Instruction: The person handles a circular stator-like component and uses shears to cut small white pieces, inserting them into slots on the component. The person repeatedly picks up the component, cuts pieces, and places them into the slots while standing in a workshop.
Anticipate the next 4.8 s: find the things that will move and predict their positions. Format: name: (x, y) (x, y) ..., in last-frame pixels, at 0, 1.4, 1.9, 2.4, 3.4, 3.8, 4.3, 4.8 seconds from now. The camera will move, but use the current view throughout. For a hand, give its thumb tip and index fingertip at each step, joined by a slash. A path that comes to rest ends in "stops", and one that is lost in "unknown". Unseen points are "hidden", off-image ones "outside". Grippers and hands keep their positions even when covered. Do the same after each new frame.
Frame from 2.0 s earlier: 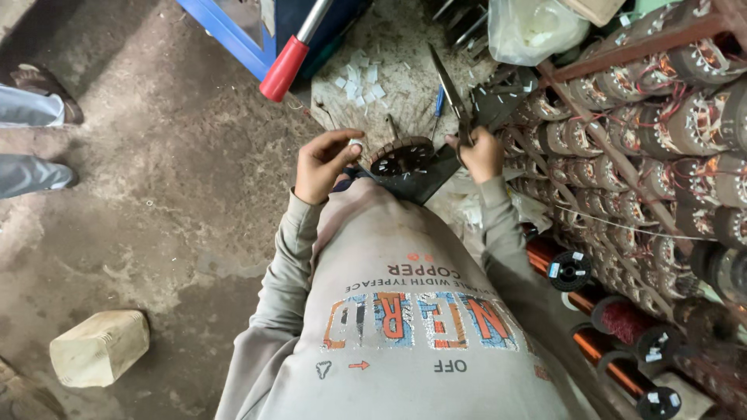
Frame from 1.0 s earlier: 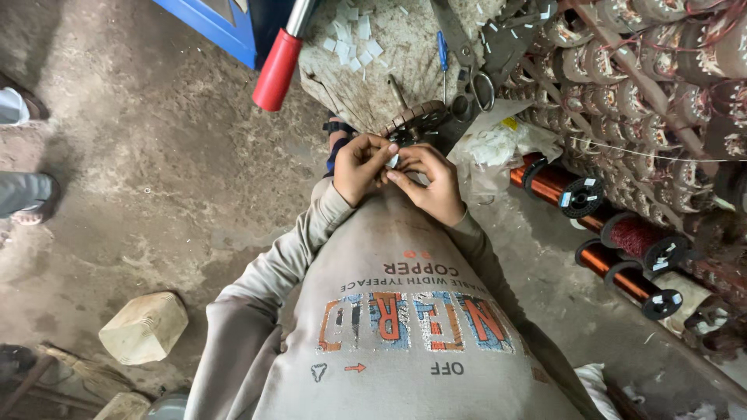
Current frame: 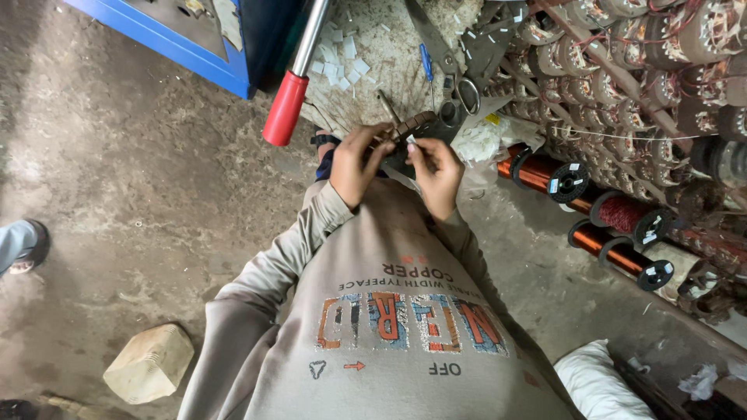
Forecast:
round slotted metal stator with shaft: (409, 132) (410, 127) (408, 131) (410, 128) (401, 134) (400, 147) (393, 161) (389, 157)
small white insulation piece: (411, 139) hidden hidden hidden (402, 115) (401, 128) (396, 147) (383, 126)
left hand: (389, 148)/(386, 128) (402, 143)/(399, 118) (404, 142)/(402, 118) (413, 142)/(408, 116) (403, 117)/(410, 114) (395, 126)/(398, 124) (392, 142)/(392, 140) (367, 119)/(371, 117)
right hand: (412, 149)/(415, 144) (413, 132)/(422, 109) (415, 134)/(424, 112) (423, 132)/(427, 108) (419, 133)/(428, 106) (409, 142)/(411, 121) (402, 165)/(401, 144) (403, 163)/(403, 146)

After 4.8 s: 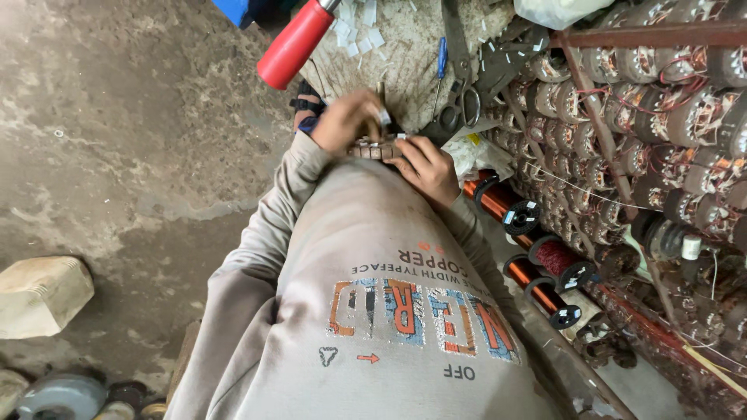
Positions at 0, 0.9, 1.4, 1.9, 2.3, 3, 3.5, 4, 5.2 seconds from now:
round slotted metal stator with shaft: (378, 150) (381, 124) (299, 188) (350, 215) (362, 204) (300, 259) (231, 251) (259, 243) outside
small white insulation piece: (384, 117) hidden hidden hidden hidden hidden (204, 275) hidden hidden
left hand: (370, 104)/(374, 104) (345, 108)/(358, 95) (247, 184)/(248, 166) (314, 243)/(312, 228) (328, 238)/(324, 224) (266, 253)/(266, 236) (199, 276)/(192, 254) (226, 235)/(220, 211) (107, 353)/(80, 341)
right hand: (394, 160)/(400, 142) (387, 113)/(397, 93) (261, 179)/(260, 157) (321, 195)/(323, 180) (331, 184)/(337, 178) (276, 250)/(265, 229) (213, 218)/(205, 207) (212, 252)/(216, 236) (129, 310)/(58, 244)

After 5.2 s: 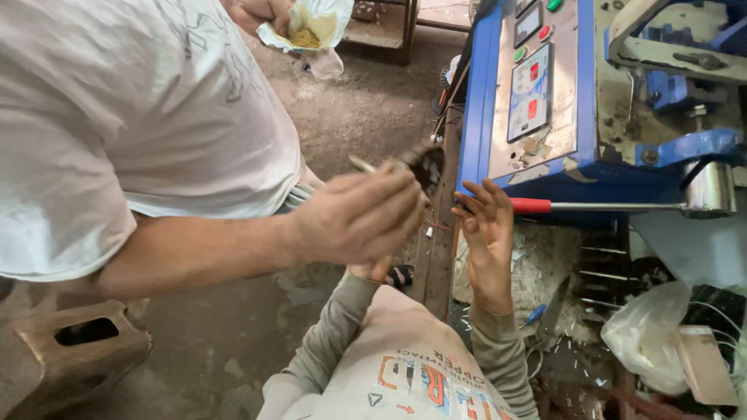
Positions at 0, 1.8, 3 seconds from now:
round slotted metal stator with shaft: (420, 173) (436, 188) (457, 248)
left hand: (385, 220)/(390, 205) (413, 206)/(423, 209) (449, 270)/(459, 261)
right hand: (471, 222)/(484, 189) (439, 246)/(439, 234) (474, 276)/(482, 276)

